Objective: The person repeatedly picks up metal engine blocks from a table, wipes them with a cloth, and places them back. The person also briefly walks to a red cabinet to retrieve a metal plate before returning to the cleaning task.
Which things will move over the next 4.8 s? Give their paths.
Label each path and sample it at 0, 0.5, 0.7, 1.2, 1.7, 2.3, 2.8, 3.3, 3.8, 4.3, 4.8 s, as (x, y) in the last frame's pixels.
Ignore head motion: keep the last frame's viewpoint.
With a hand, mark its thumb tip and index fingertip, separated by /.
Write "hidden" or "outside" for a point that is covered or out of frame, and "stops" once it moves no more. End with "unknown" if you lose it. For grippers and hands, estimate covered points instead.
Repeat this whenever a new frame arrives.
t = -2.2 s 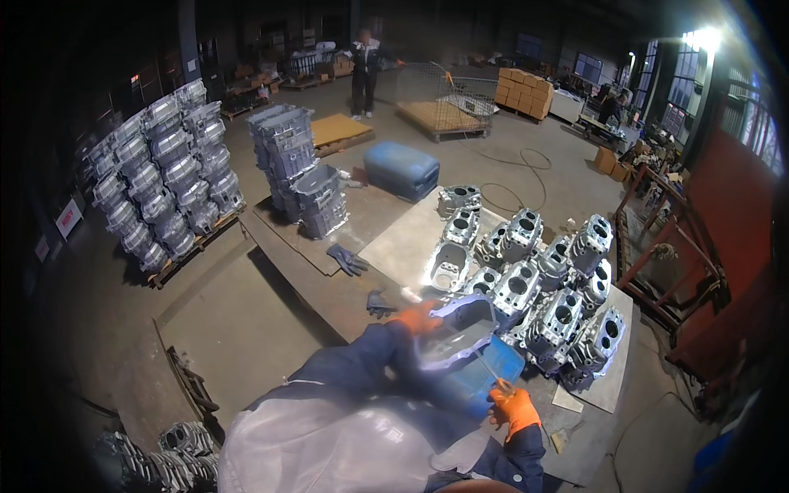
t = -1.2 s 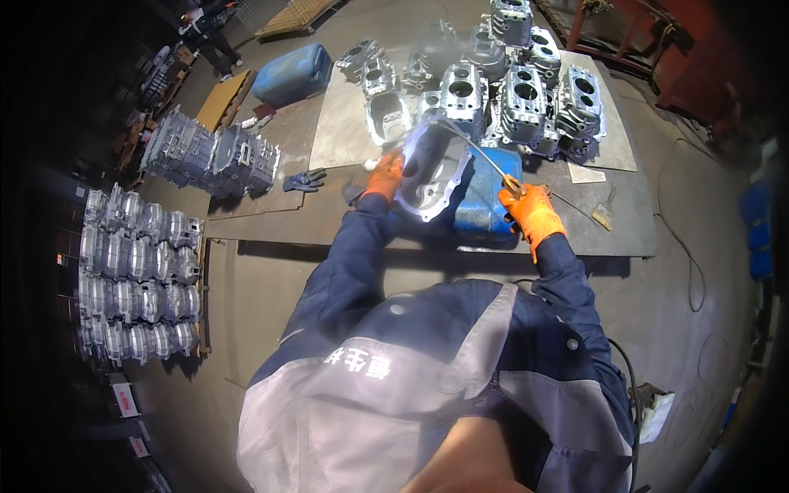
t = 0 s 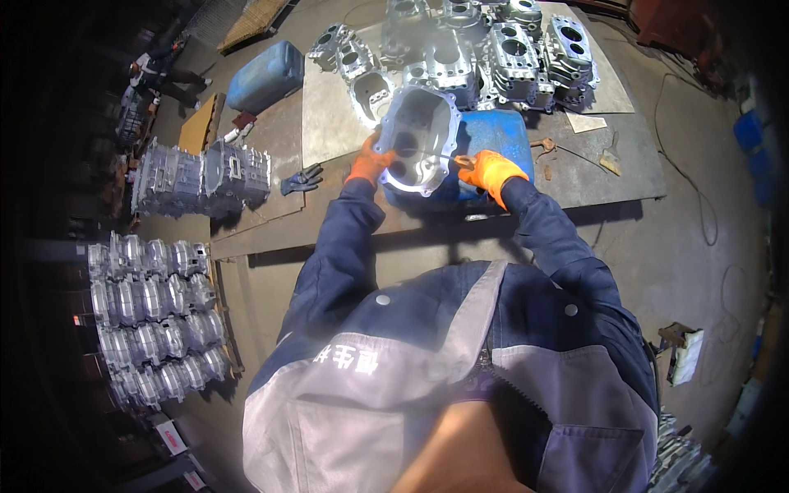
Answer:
silver cast engine housing: (417, 141) (421, 143) (431, 143) (429, 142) (434, 146) (443, 150) (361, 156) (204, 156) (208, 160) stops
long-nozzle air blow gun: (462, 161) (504, 155) (512, 166) (542, 186) (545, 173) (588, 174) (551, 194) (464, 211) (429, 206) (462, 124) (499, 111)
left hand: (393, 152)/(378, 134) (402, 148)/(386, 130) (413, 149)/(398, 131) (404, 154)/(390, 129) (439, 152)/(426, 137) (419, 131)/(421, 137) (361, 136)/(358, 143) (213, 149)/(204, 151) (213, 159)/(202, 160) (360, 229)/(358, 225) (369, 264)/(364, 261)
right hand: (465, 159)/(480, 166) (499, 167)/(510, 169) (502, 183)/(496, 167) (538, 203)/(534, 197) (542, 182)/(542, 181) (579, 175)/(577, 181) (537, 212)/(540, 205) (449, 228)/(455, 226) (418, 224)/(418, 219) (449, 128)/(457, 137) (481, 114)/(483, 121)

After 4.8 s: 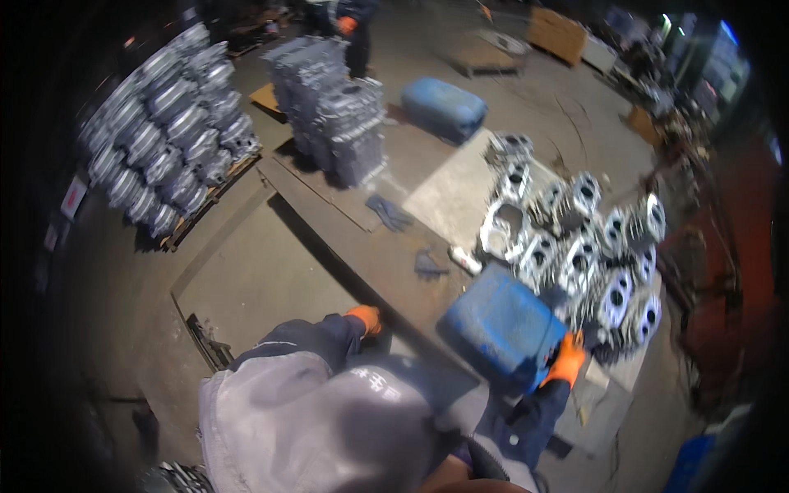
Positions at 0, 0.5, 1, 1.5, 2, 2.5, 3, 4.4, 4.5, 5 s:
silver cast engine housing: (576, 269) (576, 269) (572, 259) (576, 261) (542, 308) (523, 311) (516, 310) (509, 309) stops
long-nozzle air blow gun: (577, 338) (588, 369) (581, 391) (585, 400) (596, 429) (577, 401) (582, 360) (567, 416) (566, 417) (521, 430)
left hand: (376, 329)/(373, 321) (448, 289)/(448, 280) (579, 273)/(579, 263) (579, 257)/(578, 254) (534, 308)/(539, 303) (506, 312)/(519, 306) (493, 334)/(506, 310) (423, 333)/(423, 316) (424, 333)/(424, 315) (495, 310)/(497, 289)
right hand: (566, 329)/(560, 332) (581, 369)/(579, 370) (578, 385)/(568, 386) (581, 397)/(575, 402) (589, 427)/(587, 431) (567, 404)/(573, 404) (573, 366)/(578, 369) (555, 424)/(562, 421) (555, 424)/(561, 422) (518, 431)/(511, 431)

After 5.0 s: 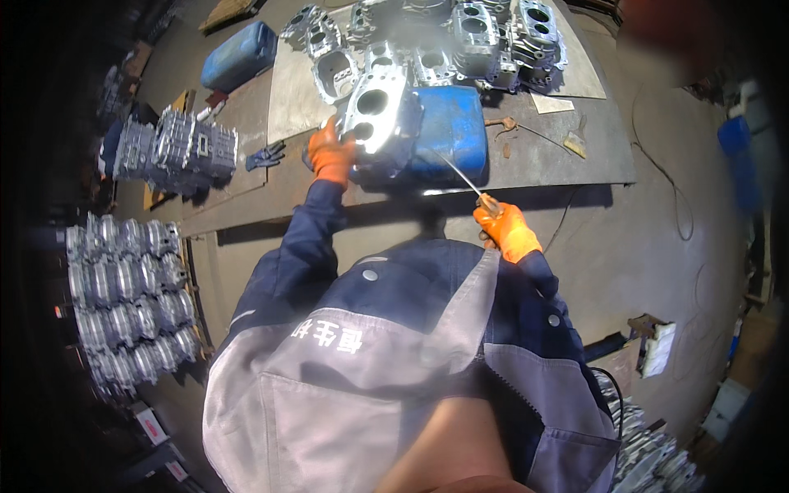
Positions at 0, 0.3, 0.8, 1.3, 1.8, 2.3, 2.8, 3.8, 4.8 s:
silver cast engine housing: (381, 121) (381, 114) (378, 127) (370, 128) (383, 128) (383, 130) (370, 134) hidden (366, 132)
long-nozzle air blow gun: (487, 203) (489, 204) (475, 202) (500, 207) (508, 205) (499, 179) (500, 212) (480, 201) (476, 183)
left hand: (353, 134)/(339, 120) (406, 115)/(385, 108) (392, 127)/(376, 111) (367, 140)/(366, 121) (386, 103)/(375, 101) (376, 89)/(378, 99) (381, 128)/(368, 130) unknown
right hand: (481, 208)/(482, 213) (482, 208)/(480, 215) (474, 208)/(482, 211) (490, 211)/(486, 216) (493, 209)/(491, 209) (492, 188)/(490, 192) (489, 216)/(487, 217) (468, 207)/(469, 214) (465, 185)/(463, 190)

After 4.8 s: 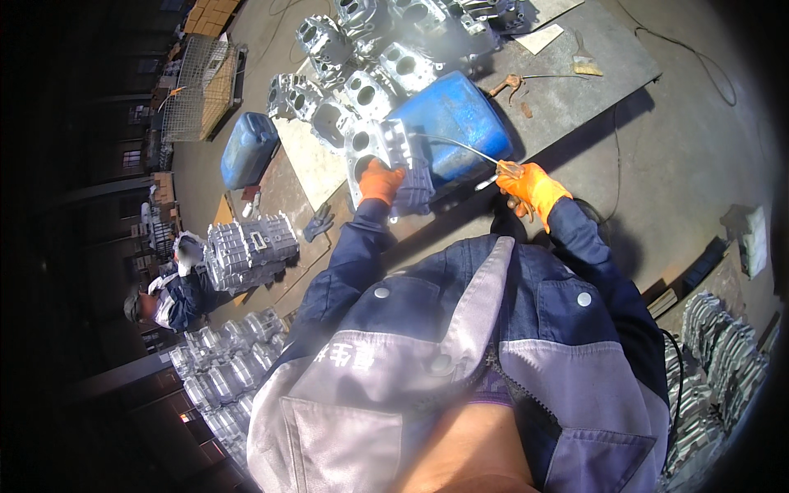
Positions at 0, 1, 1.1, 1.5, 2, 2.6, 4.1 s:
silver cast engine housing: (387, 166) (387, 167) (387, 167) (385, 167) (393, 162) (375, 159) (391, 139)
long-nozzle air blow gun: (507, 168) (501, 155) (496, 156) (503, 153) (513, 159) (526, 175) (531, 163)
left hand: (402, 169)/(378, 166) (404, 170)/(381, 167) (404, 170)/(383, 167) (404, 169)/(385, 167) (370, 135)/(380, 140) (371, 141)/(361, 150) (424, 151)/(422, 148)
right hand: (496, 176)/(499, 180) (488, 166)/(492, 166) (488, 166)/(492, 165) (491, 162)/(495, 163) (501, 166)/(506, 166) (519, 183)/(532, 176) (522, 171)/(524, 175)

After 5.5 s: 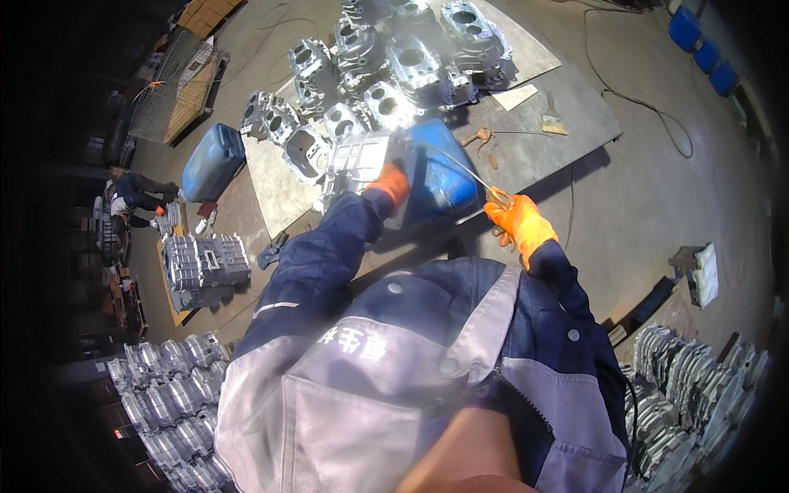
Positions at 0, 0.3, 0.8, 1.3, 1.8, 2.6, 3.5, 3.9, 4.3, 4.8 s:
long-nozzle air blow gun: (497, 196) (505, 194) (494, 195) (489, 197) (537, 186) (482, 159) (440, 186) (457, 205) (463, 144) (466, 193)
left hand: (391, 200)/(395, 190) (393, 196)/(396, 186) (398, 187)/(395, 183) (397, 202)/(384, 189) (368, 164)/(353, 168) (359, 170)/(335, 166) (335, 197)/(319, 183) (319, 191)/(318, 183) stops
right hand: (485, 206)/(487, 206) (488, 202)/(490, 200) (485, 206)/(487, 208) (483, 207)/(486, 209) (533, 186)/(529, 189) (477, 175)/(480, 184) (436, 198)/(435, 187) (455, 216)/(465, 203) (457, 158)/(471, 157) (461, 209)/(472, 209)

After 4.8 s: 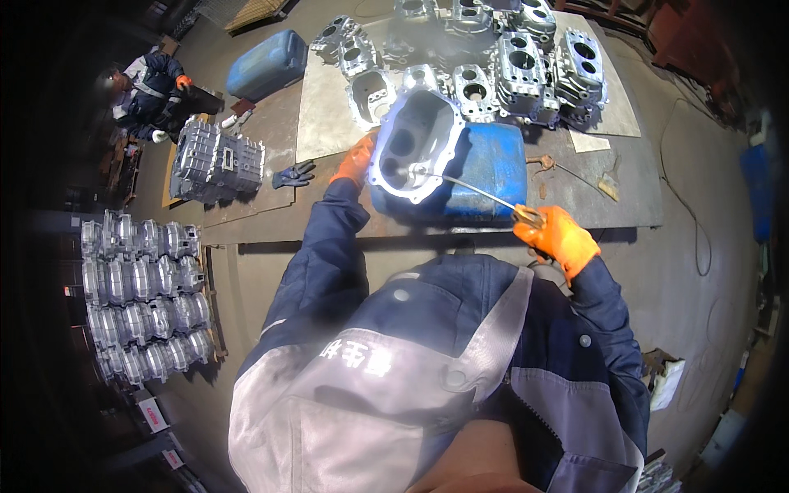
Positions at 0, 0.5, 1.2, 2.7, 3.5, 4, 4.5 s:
silver cast engine housing: (415, 144) (428, 154) (464, 167) (203, 186) (192, 164) (192, 164) hidden
long-nozzle air blow gun: (526, 216) (500, 178) (569, 226) (357, 222) (408, 123) (432, 186) (426, 258)
left hand: (372, 138)/(381, 134) (391, 137)/(390, 134) (431, 144)/(436, 147) (181, 181)/(187, 190) (230, 161)/(220, 155) (352, 163)/(347, 153) (392, 132)/(388, 131)
right hand: (517, 229)/(523, 232) (494, 184)/(497, 189) (554, 239)/(556, 234) (348, 231)/(352, 232) (397, 127)/(415, 133) (420, 194)/(431, 189) (415, 261)/(427, 255)

